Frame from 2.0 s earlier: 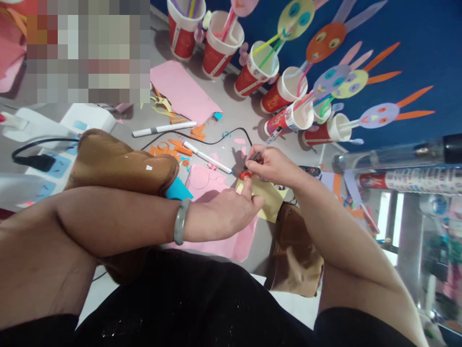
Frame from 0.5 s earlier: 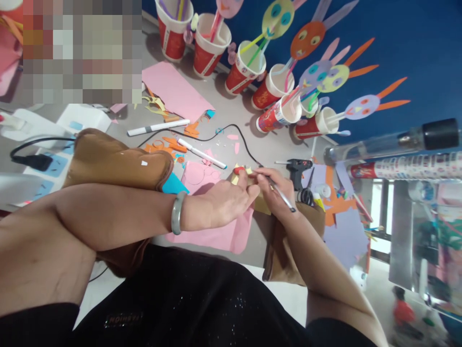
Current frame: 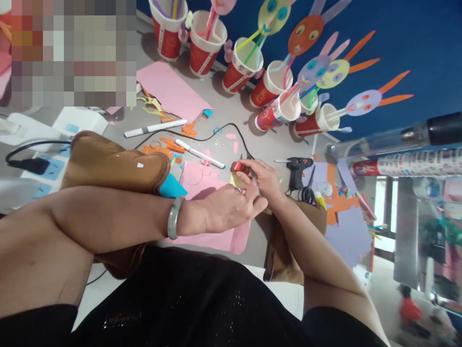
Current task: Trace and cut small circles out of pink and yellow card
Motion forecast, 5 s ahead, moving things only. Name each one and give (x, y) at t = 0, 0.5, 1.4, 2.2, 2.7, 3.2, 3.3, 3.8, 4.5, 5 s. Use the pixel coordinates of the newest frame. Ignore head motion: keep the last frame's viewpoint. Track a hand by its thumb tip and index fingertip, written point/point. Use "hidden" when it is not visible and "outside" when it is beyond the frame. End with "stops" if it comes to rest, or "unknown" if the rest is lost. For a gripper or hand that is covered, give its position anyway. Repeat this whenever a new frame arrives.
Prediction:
small red cap: (238, 167) (247, 171) stops
left hand: (244, 196)/(251, 193) (231, 195)/(242, 189) (231, 196)/(234, 194) (232, 195)/(236, 194) (230, 196)/(238, 194) (231, 196)/(238, 194) (232, 195)/(239, 193) (237, 192)/(251, 184) (238, 195)/(245, 191) (240, 197)/(250, 191)
right hand: (237, 171)/(235, 164) (251, 177)/(245, 173) (247, 173)/(245, 171) (246, 173)/(245, 169) (246, 175)/(246, 167) (245, 174)/(245, 168) (245, 174)/(245, 168) (247, 174)/(244, 167) (248, 176)/(249, 168) (248, 177)/(248, 168)

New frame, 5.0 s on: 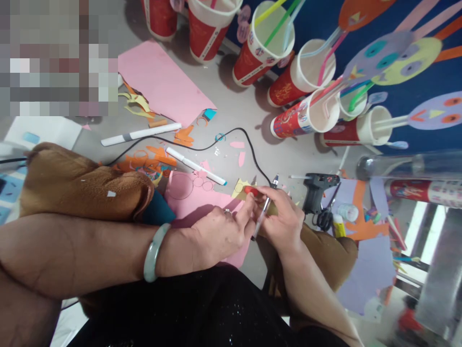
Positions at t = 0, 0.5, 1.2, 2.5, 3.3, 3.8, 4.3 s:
clear ballpoint pen: (264, 210) (263, 206) (320, 208) (268, 155) (295, 186) (294, 209) (290, 225)
left hand: (239, 222)/(252, 212) (235, 218)/(249, 210) (236, 219)/(250, 210) (237, 226)/(239, 216) (240, 227)/(246, 211) (234, 217)/(257, 205) (238, 215)/(254, 204)
right hand: (251, 196)/(253, 187) (251, 194)/(251, 187) (283, 193)/(275, 175) (246, 174)/(249, 175) (255, 182)/(267, 187) (260, 192)/(267, 199) (257, 201)/(262, 206)

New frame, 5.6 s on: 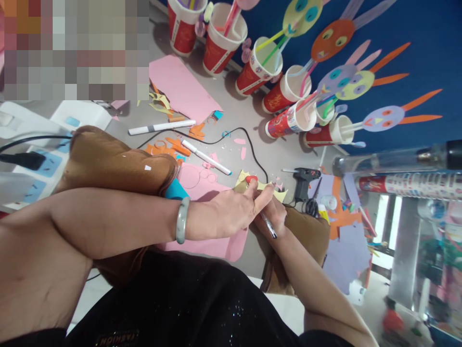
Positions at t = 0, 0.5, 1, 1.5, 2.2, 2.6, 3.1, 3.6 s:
clear ballpoint pen: (267, 223) (267, 222) (294, 201) (268, 154) (252, 155) (259, 150) (257, 152) (305, 162)
left hand: (240, 203)/(264, 187) (239, 202)/(265, 187) (242, 199)/(264, 189) (244, 201)/(252, 197) (242, 200)/(249, 199) (243, 201)/(249, 199) (243, 201)/(250, 197) (242, 200)/(252, 195)
right hand: (247, 196)/(246, 190) (247, 196)/(247, 192) (265, 188)/(269, 188) (248, 169)/(252, 173) (243, 171)/(246, 175) (247, 167)/(252, 172) (245, 171)/(249, 176) (269, 162)/(265, 163)

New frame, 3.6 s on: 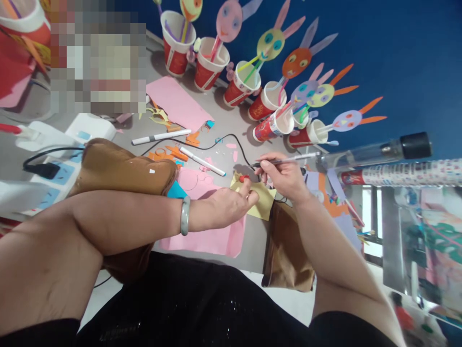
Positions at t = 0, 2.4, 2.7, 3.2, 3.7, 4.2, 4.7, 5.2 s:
clear ballpoint pen: (287, 160) (272, 241) (305, 203) (304, 217) (293, 198) hidden hidden hidden
small red cap: (243, 178) (278, 161) stops
yellow card sheet: (260, 200) (260, 200) (260, 200) (260, 200) (260, 200) (257, 200) (299, 176) (280, 215)
right hand: (258, 162)/(255, 164) (245, 222)/(229, 203) (297, 189)/(292, 180) (294, 201)/(288, 193) (274, 198)/(281, 182) (269, 192)/(262, 186) (301, 190)/(304, 191) (319, 200)/(315, 200)

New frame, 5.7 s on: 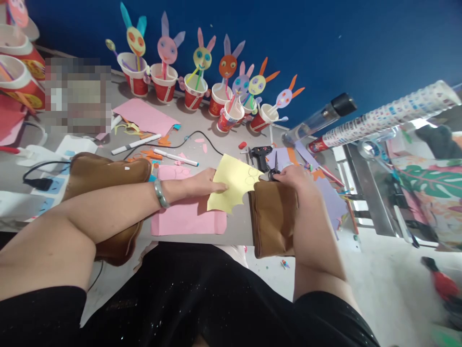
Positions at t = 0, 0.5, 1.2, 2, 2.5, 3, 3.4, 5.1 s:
yellow card sheet: (232, 183) (231, 170) (230, 151) (234, 164) (222, 143) (211, 126) (220, 114) hidden
black-handled scissors: (275, 170) (292, 168) (289, 134) (277, 146) (270, 143) (252, 146) (248, 153) (234, 159)
left hand: (230, 190)/(232, 188) (228, 175)/(234, 172) (226, 163)/(227, 160) (228, 154)/(227, 159) (239, 183)/(232, 176) (224, 157)/(217, 166) (223, 147)/(217, 148) unknown
right hand: (274, 175)/(280, 180) (292, 176)/(295, 181) (281, 153)/(272, 158) (250, 167)/(261, 168) (240, 161)/(249, 166) (232, 168)/(241, 173) (236, 182)/(238, 178) (228, 186)/(229, 187)

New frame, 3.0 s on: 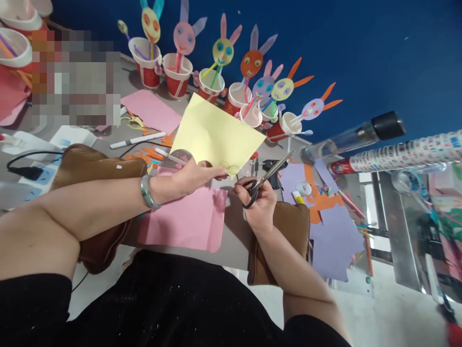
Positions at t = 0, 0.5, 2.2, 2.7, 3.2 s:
yellow card sheet: (217, 137) (227, 125) hidden hidden (224, 132)
black-handled scissors: (261, 181) (251, 190) (238, 188) stops
left hand: (229, 169)/(219, 178) (230, 159)/(222, 159) unknown
right hand: (235, 185)/(246, 190) (237, 202)/(242, 194) (227, 205)/(230, 203) stops

